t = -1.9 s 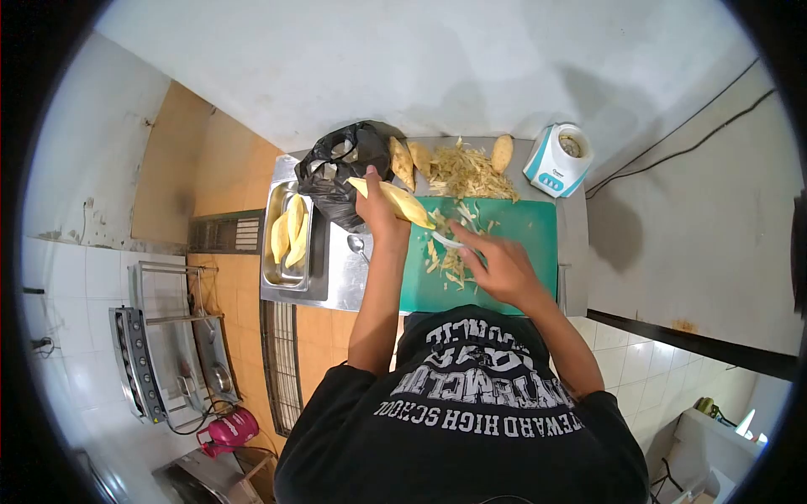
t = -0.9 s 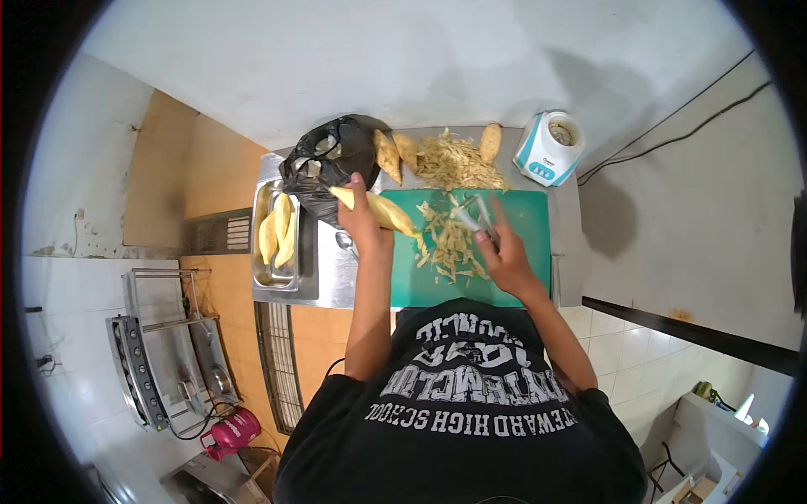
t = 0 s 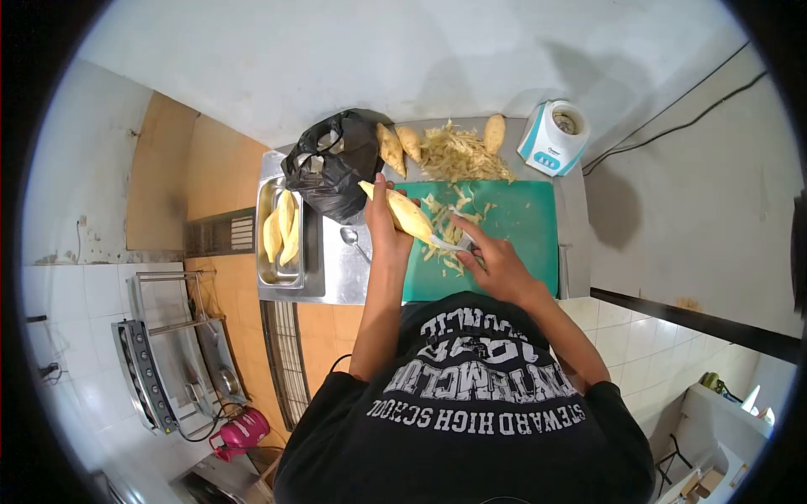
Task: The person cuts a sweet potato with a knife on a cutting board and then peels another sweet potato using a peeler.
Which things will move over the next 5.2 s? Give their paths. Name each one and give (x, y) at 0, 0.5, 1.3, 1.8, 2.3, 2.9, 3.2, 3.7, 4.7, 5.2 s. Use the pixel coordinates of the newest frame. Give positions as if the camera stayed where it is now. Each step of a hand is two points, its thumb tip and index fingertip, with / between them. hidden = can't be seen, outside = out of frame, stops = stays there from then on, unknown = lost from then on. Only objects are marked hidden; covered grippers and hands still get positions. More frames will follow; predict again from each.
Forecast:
peeled yellow sweet potato: (401, 210) (401, 211) (369, 198) (377, 194) (365, 192) (364, 195) (365, 196) (369, 195) (397, 201) (453, 245)
white Y-shaped peeler: (451, 236) (447, 232) (457, 229) (432, 218) (448, 222) (452, 216) (444, 225) (433, 227) (475, 166) (474, 127)
left hand: (374, 173)/(388, 184) (374, 173)/(388, 184) (344, 164)/(354, 172) (345, 159)/(353, 169) (336, 159)/(344, 168) (332, 160)/(341, 168) (332, 161)/(345, 170) (333, 161)/(345, 170) (361, 180)/(360, 180) (445, 253)/(452, 202)
right hand: (460, 252)/(454, 215) (456, 249)/(444, 218) (464, 249)/(448, 223) (450, 237)/(434, 209) (457, 240)/(441, 215) (457, 230)/(441, 204) (450, 239)/(431, 214) (446, 251)/(425, 227) (471, 170)/(474, 146) (491, 130)/(470, 107)

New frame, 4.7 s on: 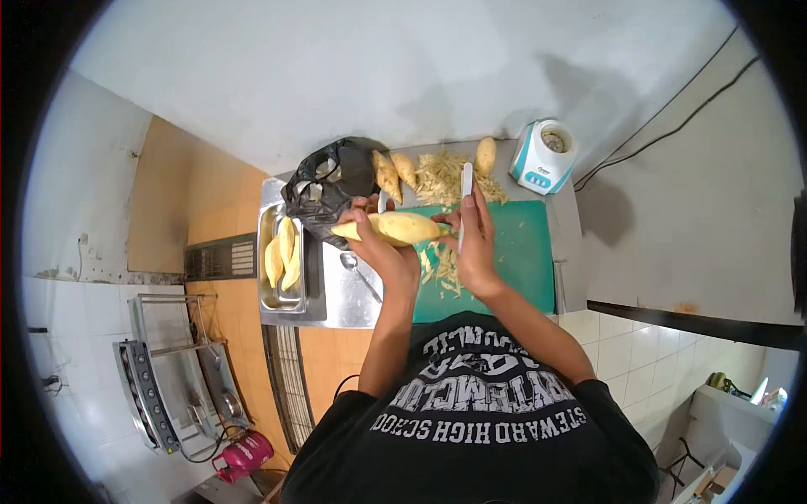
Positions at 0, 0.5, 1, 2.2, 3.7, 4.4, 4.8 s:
peeled yellow sweet potato: (393, 228) (447, 268) (426, 243) (422, 240) (430, 240) stops
white Y-shaped peeler: (467, 192) (463, 155) (450, 225) (458, 221) (479, 207) (452, 226) (454, 227)
left hand: (358, 209)/(358, 209) (439, 277)/(445, 228) (433, 246)/(426, 229) (416, 238)/(419, 225) (443, 254)/(435, 220) (449, 260)/(428, 223) (447, 260)/(425, 223)
right hand: (463, 195)/(465, 171) (479, 158)/(459, 135) (460, 245)/(450, 209) (468, 246)/(456, 215) (492, 229)/(483, 192) (466, 249)/(455, 214) (468, 250)/(457, 218)

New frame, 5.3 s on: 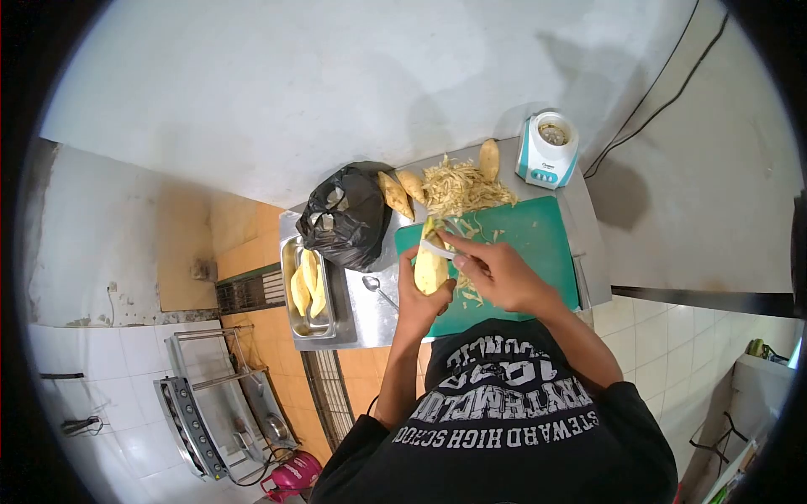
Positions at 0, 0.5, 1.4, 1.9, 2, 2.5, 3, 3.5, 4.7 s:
peeled yellow sweet potato: (430, 261) (425, 267) (468, 248) (457, 260) (457, 260) (421, 255) (398, 237) (386, 244) (382, 234)
white Y-shaped peeler: (444, 238) (481, 213) (532, 187) (500, 248) (497, 261) (487, 257) (450, 254) (436, 251) (454, 273)
left hand: (449, 280)/(426, 250) (446, 294)/(425, 263) (451, 255)/(454, 229) (436, 238)/(442, 237) (440, 235)/(441, 235) (397, 230)/(405, 227) (373, 224)/(384, 218) (364, 219)/(369, 221) (363, 226)/(364, 220)
right hand: (467, 257)/(452, 230) (490, 226)/(480, 199) (543, 179)/(525, 165) (520, 253)/(500, 227) (513, 273)/(490, 248) (502, 277)/(483, 255) (464, 274)/(449, 247) (451, 273)/(436, 250) (462, 279)/(448, 261)

